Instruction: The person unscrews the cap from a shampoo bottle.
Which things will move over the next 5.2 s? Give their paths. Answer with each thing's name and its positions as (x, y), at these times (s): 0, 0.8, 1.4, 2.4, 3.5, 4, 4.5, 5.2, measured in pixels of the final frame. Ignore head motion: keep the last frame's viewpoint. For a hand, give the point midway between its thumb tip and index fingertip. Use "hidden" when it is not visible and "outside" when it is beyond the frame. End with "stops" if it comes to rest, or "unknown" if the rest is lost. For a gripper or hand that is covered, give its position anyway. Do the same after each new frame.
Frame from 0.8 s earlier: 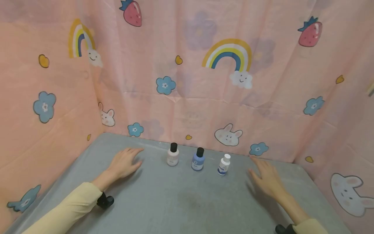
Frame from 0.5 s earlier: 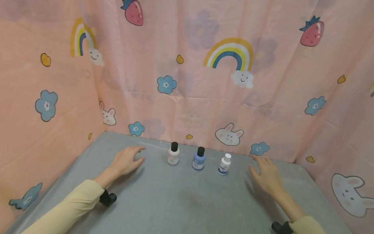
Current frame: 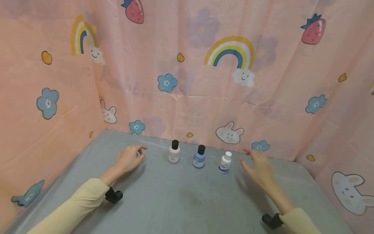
left hand: (152, 150) (155, 148) (161, 146) (169, 147) (176, 148) (179, 149) (179, 152) (178, 149)
right hand: (246, 153) (233, 149) (218, 145) (196, 141) (186, 140) (183, 140) stops

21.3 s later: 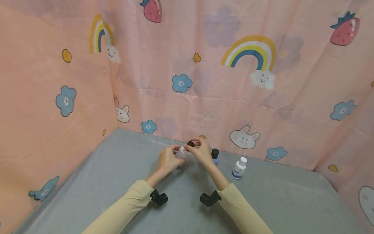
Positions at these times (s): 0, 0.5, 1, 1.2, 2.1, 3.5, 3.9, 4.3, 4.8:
pale pink shampoo bottle: (182, 153) (183, 155) (185, 157) (185, 158) (181, 161) (181, 161) (181, 160) (180, 157) (180, 154)

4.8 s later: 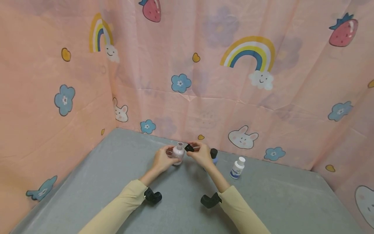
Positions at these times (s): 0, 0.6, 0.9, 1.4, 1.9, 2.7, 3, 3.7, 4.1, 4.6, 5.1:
black bottle cap: (189, 148) (188, 152) (188, 153) (186, 157) stops
left hand: (184, 152) (184, 151) (184, 151) (183, 151) (182, 150) (177, 152) (177, 157) (190, 164) (200, 165) (208, 162) (213, 159)
right hand: (193, 147) (193, 151) (192, 153) (190, 157) (190, 159) (192, 158) (195, 161) (202, 167) (212, 168) (223, 162) (223, 156)

